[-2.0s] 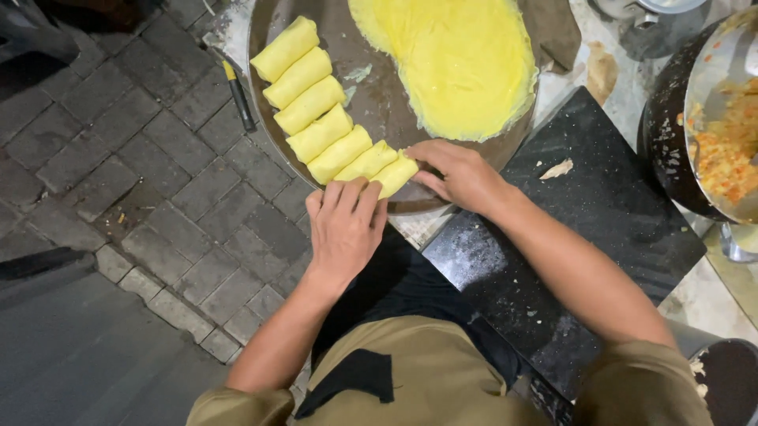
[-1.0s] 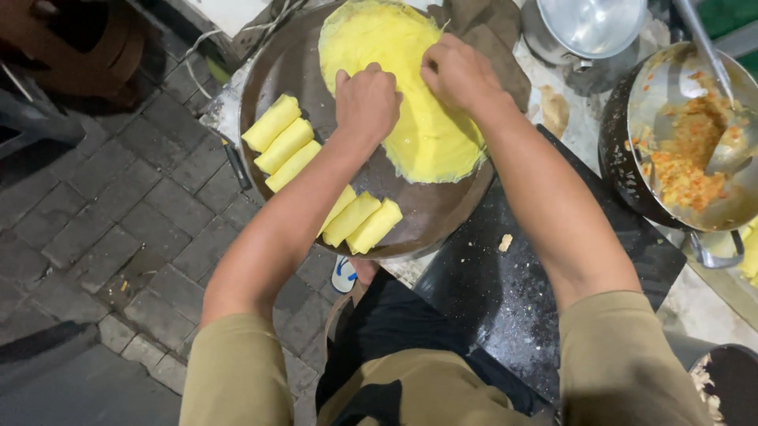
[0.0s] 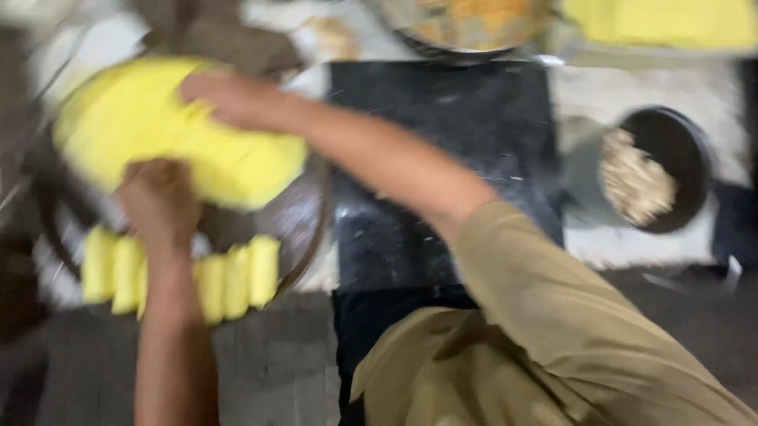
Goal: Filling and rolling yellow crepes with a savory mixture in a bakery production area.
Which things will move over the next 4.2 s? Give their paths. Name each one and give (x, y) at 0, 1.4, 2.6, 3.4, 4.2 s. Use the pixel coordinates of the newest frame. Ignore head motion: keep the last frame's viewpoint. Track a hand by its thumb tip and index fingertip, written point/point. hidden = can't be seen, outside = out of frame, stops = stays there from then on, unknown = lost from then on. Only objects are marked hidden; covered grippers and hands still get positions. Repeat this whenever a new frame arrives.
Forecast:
thin yellow crepe sheet: (243, 160) (241, 167) (242, 164) (294, 135) (504, 227)
left hand: (175, 171)/(179, 190) (174, 170)/(185, 181) (231, 173)/(234, 186) (284, 179)/(277, 159) (479, 185)/(486, 177)
right hand: (208, 109)/(180, 99) (184, 146)/(181, 141) (248, 156)/(224, 145) (322, 100)/(297, 105) (568, 190)/(558, 198)

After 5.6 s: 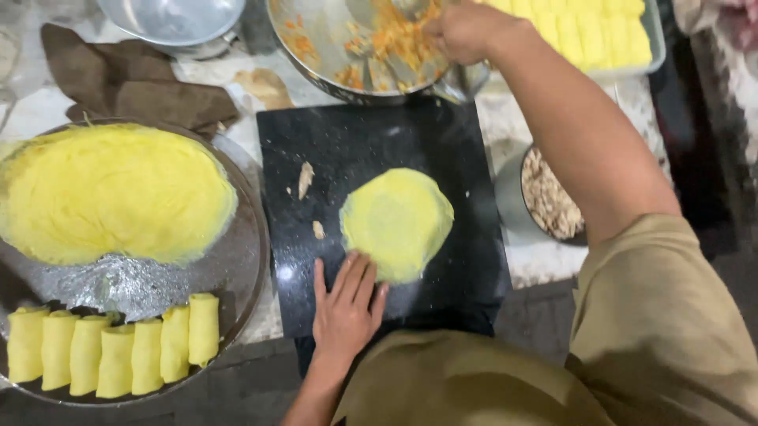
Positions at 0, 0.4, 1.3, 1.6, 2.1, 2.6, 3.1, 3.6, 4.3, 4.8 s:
portion of orange vegetable filling: hidden hidden (416, 87) (427, 77) (425, 99) (390, 258) (399, 251) (404, 249) (394, 251) (401, 253)
left hand: (387, 284)/(375, 266) (378, 280)/(371, 267) (376, 281)/(371, 271) (375, 280)/(370, 269) (374, 285)/(369, 276) (380, 272)/(383, 255) (391, 265)/(390, 254) (394, 262)/(399, 244) (384, 263)/(383, 248) (395, 267)/(397, 250)
right hand: (439, 41)/(445, 46) (415, 56)/(406, 47) (421, 80)/(411, 86) (426, 64)/(418, 76) (436, 87)/(411, 82) (395, 260)/(379, 247) (400, 260)/(403, 238) (419, 253)/(418, 247) (413, 253)/(409, 249) (486, 125)/(470, 122)

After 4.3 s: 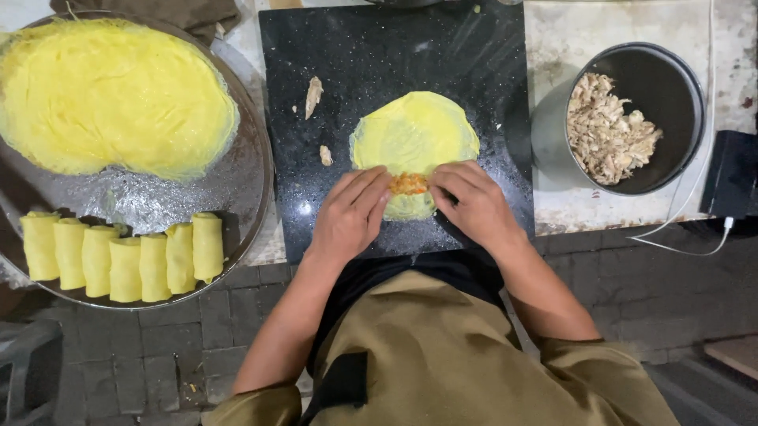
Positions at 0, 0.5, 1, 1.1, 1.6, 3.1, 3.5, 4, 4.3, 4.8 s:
handful of shredded chicken: hidden hidden hidden hidden hidden (651, 93) (681, 99) (476, 157) (407, 167) (417, 174)
left hand: (394, 193)/(395, 177) (407, 199)/(411, 180) (386, 207)/(394, 180) (396, 205)/(399, 181) (403, 203)/(410, 181) (388, 199)/(393, 191) (388, 200)/(387, 193) (394, 195)/(391, 168) (400, 182)/(389, 149) (387, 184)/(403, 171)
right hand: (429, 186)/(425, 181) (537, 17)/(516, 11) outside outside (609, 123)/(621, 83) (661, 89)/(650, 74) (678, 93)/(682, 71) (466, 162)/(471, 137) (406, 174)/(404, 149) (431, 176)/(418, 158)

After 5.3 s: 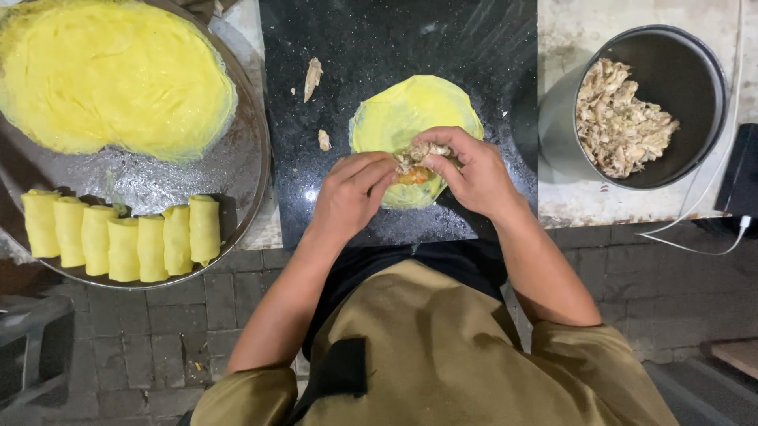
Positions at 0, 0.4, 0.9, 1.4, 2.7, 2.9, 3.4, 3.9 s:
handful of shredded chicken: (417, 157) (411, 164) (419, 160) (421, 160) (406, 164) (407, 164) (410, 164) (403, 167)
left hand: (393, 174)/(399, 166) (396, 167)/(402, 155) (416, 158)/(420, 158) (404, 155)/(408, 161) (386, 173)/(393, 166) (386, 177)/(393, 174) (394, 165)/(401, 160) (390, 170)/(394, 168)
right hand: (428, 156)/(420, 138) (423, 156)/(417, 149) (431, 151)/(427, 148) (438, 151)/(441, 142) (421, 168)/(415, 162) (426, 165)/(420, 157) (460, 148)/(448, 128) (413, 168)/(406, 155)

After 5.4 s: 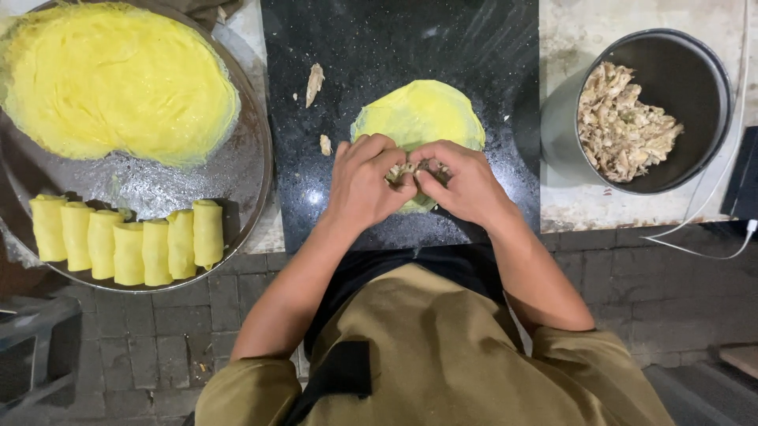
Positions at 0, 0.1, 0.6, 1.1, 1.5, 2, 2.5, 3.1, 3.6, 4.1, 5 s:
left hand: (408, 175)/(404, 167) (409, 171)/(406, 165) (415, 169)/(411, 170) (412, 171)/(415, 169) (409, 173)/(407, 163) (388, 175)/(398, 168) (388, 176)/(398, 165) (405, 180)/(411, 159) (390, 181)/(399, 164) (425, 182)/(425, 160) (407, 180)/(406, 160)
right hand: (421, 170)/(412, 160) (421, 173)/(413, 159) (411, 170)/(406, 159) (431, 164)/(422, 157) (435, 169)/(416, 162) (441, 167)/(426, 163) (426, 174)/(413, 165) (442, 179)/(424, 155) (463, 168)/(452, 143) (436, 175)/(431, 151) (420, 173)/(419, 175)

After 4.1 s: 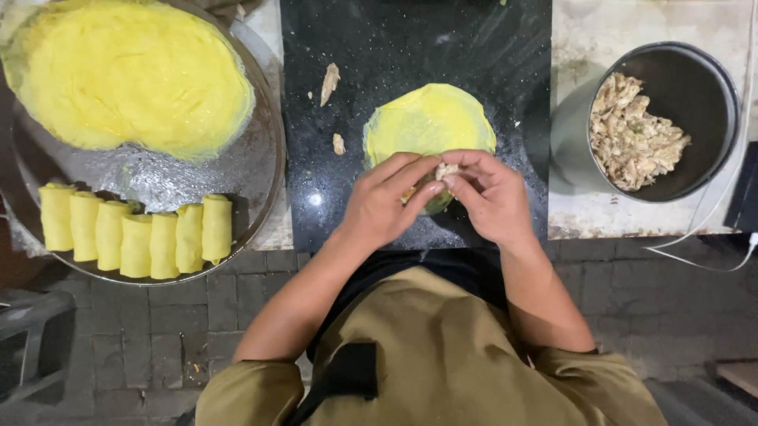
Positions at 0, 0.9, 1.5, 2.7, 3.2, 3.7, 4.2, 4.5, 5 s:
handful of shredded chicken: (424, 181) (424, 181) (424, 181) (424, 181) (424, 181) (424, 181) (424, 181) (424, 181) (418, 164)
left hand: (438, 184)/(440, 162) (421, 182)/(421, 162) (412, 172)/(419, 173) (405, 197)/(404, 194) (398, 203)/(396, 196) (410, 208)/(405, 207) (413, 200)/(410, 201) (412, 191)/(407, 197) (417, 175)/(415, 173)
right hand: (448, 178)/(444, 155) (433, 176)/(432, 177) (421, 186)/(429, 180) (545, 33)/(541, 35) (693, 118)/(705, 110) (466, 206)/(466, 197) (429, 194)/(430, 194) (421, 205)/(432, 192) (417, 185)/(422, 156)

